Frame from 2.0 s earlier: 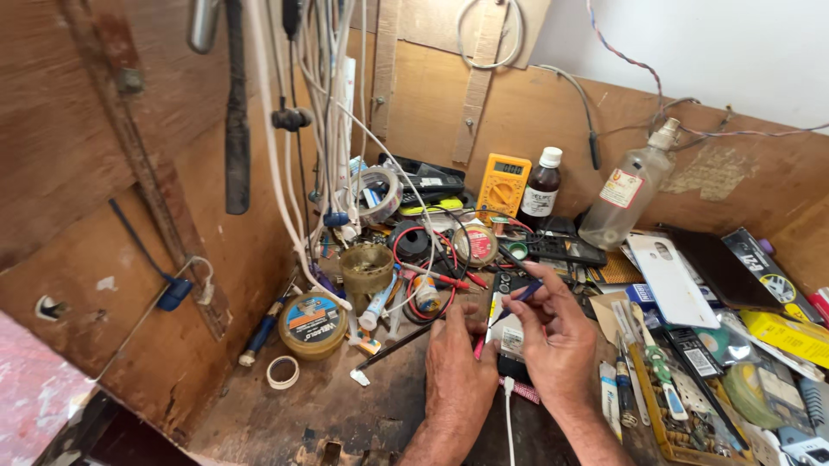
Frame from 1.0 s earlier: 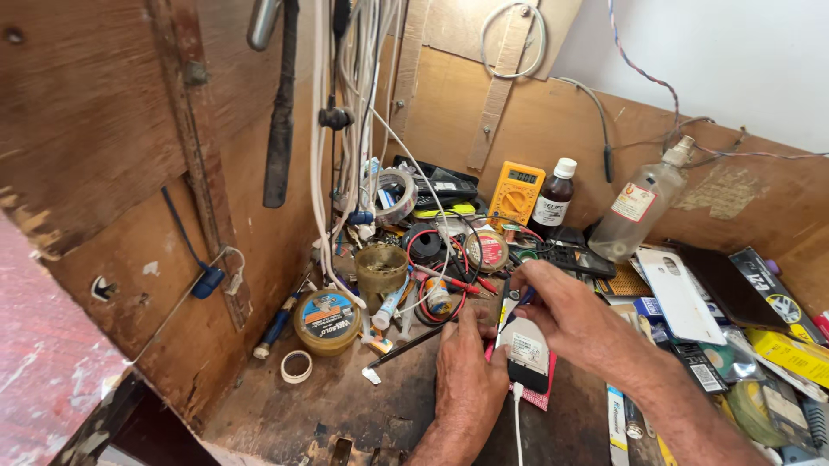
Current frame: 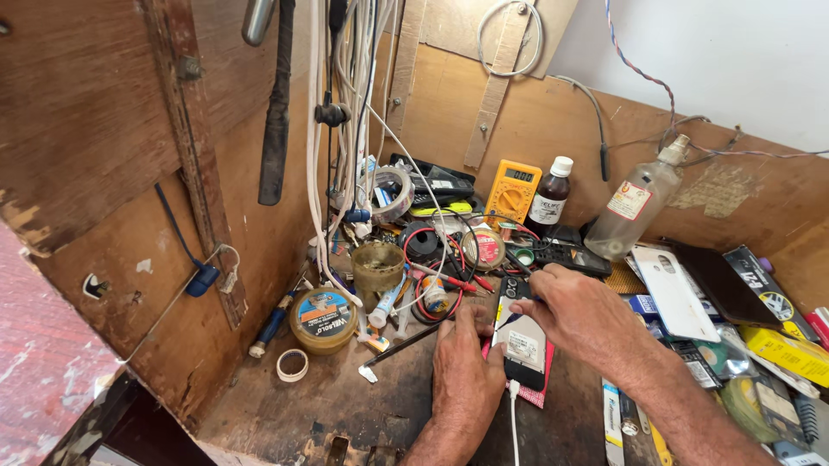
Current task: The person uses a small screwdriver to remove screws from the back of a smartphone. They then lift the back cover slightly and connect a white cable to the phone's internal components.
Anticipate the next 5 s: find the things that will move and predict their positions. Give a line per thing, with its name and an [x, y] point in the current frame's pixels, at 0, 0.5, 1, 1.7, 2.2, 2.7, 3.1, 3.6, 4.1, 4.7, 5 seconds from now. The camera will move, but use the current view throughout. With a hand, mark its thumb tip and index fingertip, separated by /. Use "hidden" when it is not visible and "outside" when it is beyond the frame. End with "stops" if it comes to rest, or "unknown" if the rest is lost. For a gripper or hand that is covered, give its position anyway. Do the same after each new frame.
right hand: [520, 311]/[544, 301] [523, 310]/[544, 304] [516, 294]/[538, 269] [512, 302]/[535, 268] [521, 306]/[536, 273] [522, 310]/[540, 272] [526, 303]/[539, 265] [529, 299]/[544, 260] [528, 301]/[531, 262] [511, 300]/[523, 271] [507, 299]/[530, 289]

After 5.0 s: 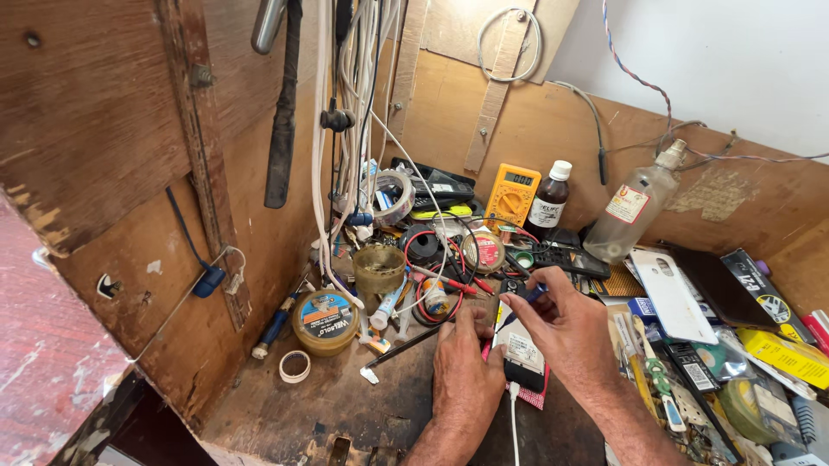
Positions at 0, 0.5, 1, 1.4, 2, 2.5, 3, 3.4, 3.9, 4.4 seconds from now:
right hand: [507, 301]/[530, 292] [521, 307]/[528, 297] [514, 308]/[536, 302] [525, 310]/[544, 303] [520, 312]/[547, 317] [518, 299]/[544, 275] [523, 307]/[543, 272] [514, 308]/[541, 272] [523, 310]/[550, 268] [513, 307]/[542, 263]

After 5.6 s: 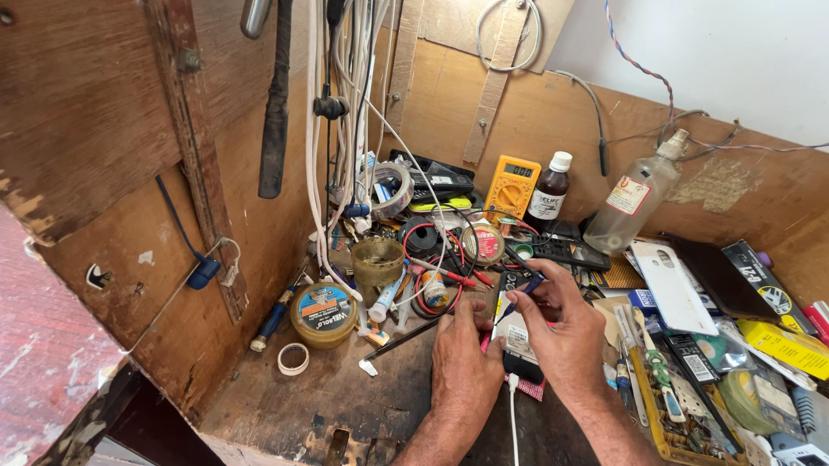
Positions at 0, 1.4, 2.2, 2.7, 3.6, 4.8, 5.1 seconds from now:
small blue screwdriver: [517, 302] [520, 307] [517, 313] [514, 310] [551, 305] [531, 313] [521, 309]
right hand: [515, 295]/[530, 263] [517, 304]/[538, 295] [523, 307]/[541, 302] [516, 305]/[532, 301] [556, 303]/[581, 281] [541, 305]/[557, 291] [518, 308]/[543, 277]

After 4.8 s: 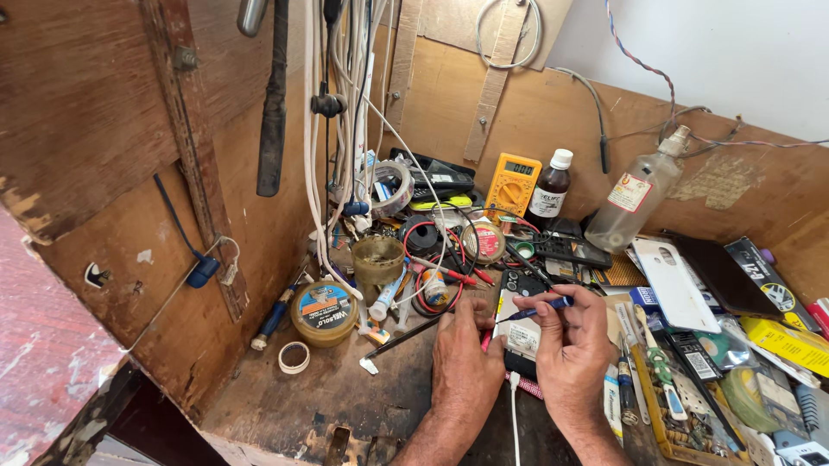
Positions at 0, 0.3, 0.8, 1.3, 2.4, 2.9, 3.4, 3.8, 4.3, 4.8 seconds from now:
small blue screwdriver: [531, 311] [521, 306] [521, 306] [520, 302] [525, 301] [523, 303] [540, 304] [561, 308] [610, 325] [627, 346]
left hand: [499, 342]/[482, 309] [499, 343]/[484, 309] [498, 342]/[483, 308] [498, 340]/[483, 307] [499, 343]/[482, 309] [499, 344]/[482, 309] [502, 341]/[483, 308] [490, 330]/[482, 305] [521, 342]/[513, 308] [567, 359]/[568, 319]
right hand: [541, 302]/[557, 288] [518, 305]/[543, 274] [522, 308]/[544, 273] [518, 305]/[543, 262] [531, 300]/[552, 257] [529, 296]/[547, 261] [552, 296]/[574, 264] [574, 300]/[600, 272] [623, 319]/[649, 295] [641, 340]/[668, 318]

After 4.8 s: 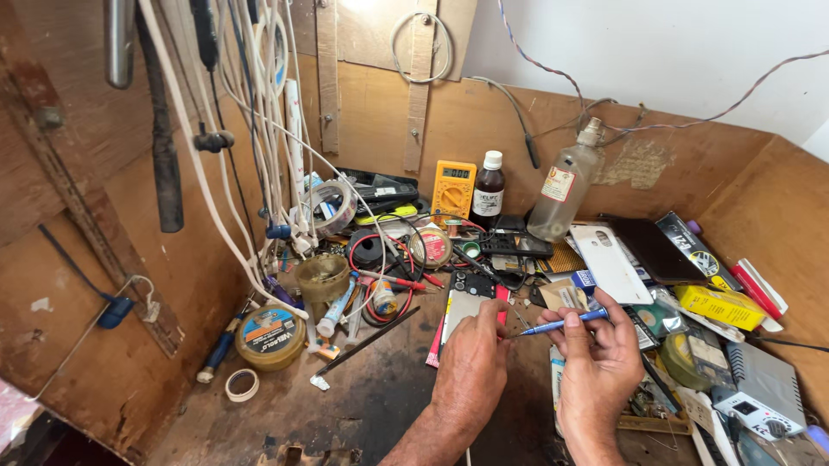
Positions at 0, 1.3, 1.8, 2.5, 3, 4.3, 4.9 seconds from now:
small blue screwdriver: [560, 324] [570, 330] [551, 334] [530, 340] [531, 344] hidden hidden
white charging cable: [468, 456] [468, 456] [468, 456] [459, 410] [455, 406] [480, 423] [476, 420]
left hand: [508, 345]/[503, 306] [452, 315]/[438, 295] [497, 342]/[439, 299] [476, 336]/[430, 294] [471, 326]/[466, 311] [486, 321]/[471, 297] [509, 334]/[488, 305]
right hand: [570, 316]/[592, 292] [577, 327]/[586, 321] [555, 340]/[566, 331] [550, 343]/[560, 335] [553, 343]/[561, 339] [509, 302]/[499, 301] [496, 293]/[490, 297]

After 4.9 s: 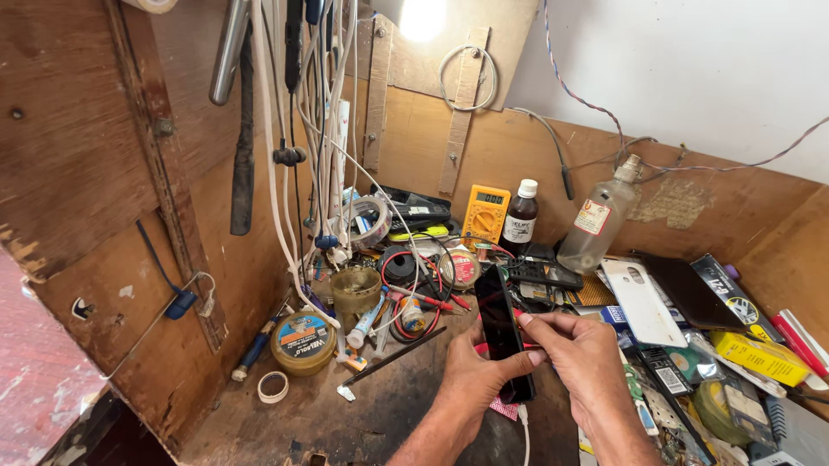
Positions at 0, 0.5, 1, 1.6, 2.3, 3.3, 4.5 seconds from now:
black smartphone with exposed back: [504, 334] [504, 332] [505, 330] [507, 328] [507, 328] [457, 375] outside
white charging cable: [527, 435] [525, 434] [526, 434] [523, 438] [520, 444] outside outside
left hand: [540, 360]/[519, 330] [545, 358]/[521, 329] [546, 360]/[487, 306] [547, 361]/[458, 305] [544, 362]/[460, 307] [457, 399]/[463, 352] outside
right hand: [527, 320]/[520, 323] [544, 319]/[525, 328] [563, 322]/[536, 334] [575, 329]/[545, 340] [581, 337]/[544, 344] [562, 407]/[538, 410] unknown

